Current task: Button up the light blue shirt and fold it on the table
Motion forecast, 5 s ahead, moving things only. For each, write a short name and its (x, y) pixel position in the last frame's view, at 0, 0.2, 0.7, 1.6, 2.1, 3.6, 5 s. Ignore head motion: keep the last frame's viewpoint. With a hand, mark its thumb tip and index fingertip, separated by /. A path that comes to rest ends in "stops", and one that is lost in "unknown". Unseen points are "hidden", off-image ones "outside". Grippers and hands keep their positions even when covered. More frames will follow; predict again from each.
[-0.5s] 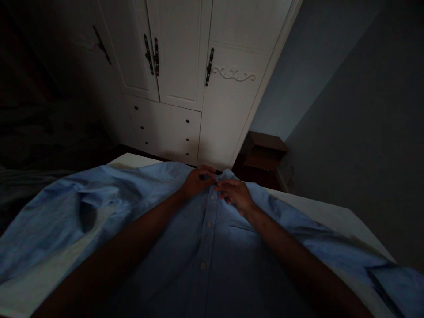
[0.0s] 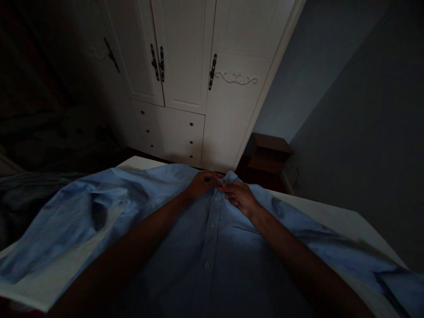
light blue button-up shirt: (211, 238) (211, 239) (211, 239) (212, 239) (212, 237) (211, 240) (206, 266)
left hand: (221, 182)/(221, 184) (222, 180)/(221, 183) (217, 178)/(222, 175) (214, 177)/(214, 179) (215, 172)/(211, 169) (192, 166)/(188, 168) (168, 171)/(169, 166)
right hand: (222, 186)/(222, 186) (222, 186)/(222, 187) (223, 185)/(224, 187) (235, 182)/(225, 175) (232, 175)/(230, 176) (236, 172)/(241, 180) (247, 195)/(245, 185)

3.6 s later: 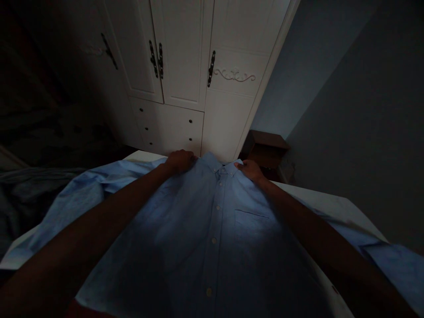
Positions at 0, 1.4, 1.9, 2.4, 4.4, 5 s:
light blue button-up shirt: (215, 226) (211, 246) (212, 239) (212, 241) stops
left hand: (195, 158)/(191, 161) (174, 162)/(173, 158) (148, 166)/(144, 173) (152, 160)/(141, 161) (129, 164)/(135, 156) (256, 258)/(249, 226)
right hand: (236, 164)/(241, 171) (247, 182)/(245, 174) (285, 194)/(281, 193) (294, 185)/(287, 185) unknown

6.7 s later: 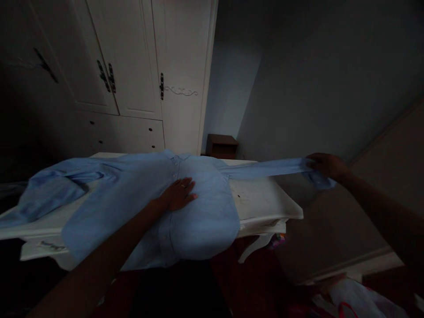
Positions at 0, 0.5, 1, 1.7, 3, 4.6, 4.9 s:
light blue button-up shirt: (167, 203) (167, 204) (166, 212) (170, 205) (169, 195) (166, 194) (163, 197)
left hand: (196, 196)/(195, 184) (196, 207)/(195, 191) (172, 175)/(176, 172) unknown
right hand: (307, 163)/(306, 160) (300, 176)/(301, 179) (267, 180)/(261, 178) (199, 162)/(198, 161) (206, 159)/(205, 161) (193, 154)/(192, 156) (153, 160)/(151, 158)

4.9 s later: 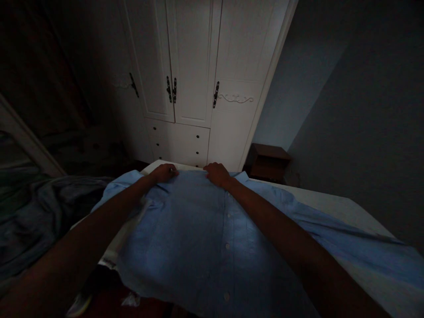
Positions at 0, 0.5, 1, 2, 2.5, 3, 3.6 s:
light blue button-up shirt: (224, 237) (223, 235) (227, 235) (227, 250) (227, 250) (231, 253) (243, 269)
left hand: (178, 172)/(175, 173) (169, 173)/(165, 171) (213, 184)/(208, 175) (211, 184)/(205, 175) (269, 205)/(262, 191) (289, 228)/(276, 210) (290, 231)/(277, 210)
right hand: (207, 175)/(204, 172) (210, 169)/(208, 170) (242, 173)/(246, 175) (339, 200)/(335, 200) outside/(407, 238) outside/(405, 249) outside

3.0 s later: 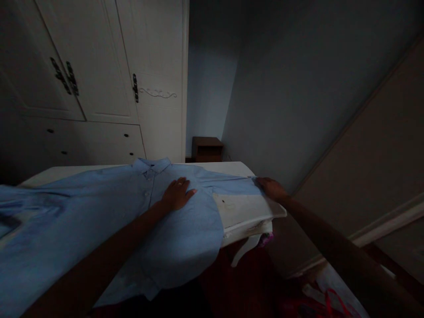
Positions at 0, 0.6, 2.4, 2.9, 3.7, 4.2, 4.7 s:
light blue button-up shirt: (140, 223) (134, 223) (65, 255) (129, 233) (150, 225) (144, 226) (145, 227)
left hand: (195, 191)/(190, 183) (196, 192)/(190, 182) (199, 202)/(204, 182) (219, 202)/(218, 185) (139, 170)/(159, 183) (85, 244)/(95, 217) (48, 272)/(52, 261)
right hand: (261, 185)/(255, 181) (263, 165)/(259, 162) (301, 107)/(300, 125) unknown

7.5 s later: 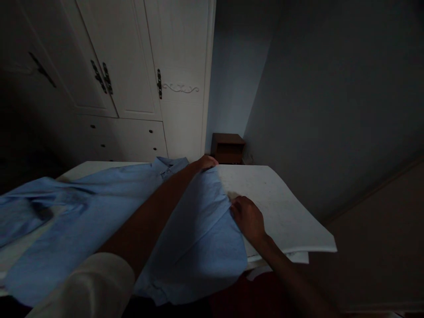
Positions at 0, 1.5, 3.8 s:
light blue button-up shirt: (151, 224) (156, 225) (158, 233)
left hand: (217, 164)/(217, 165) (219, 187)/(220, 187) (102, 317)/(83, 299)

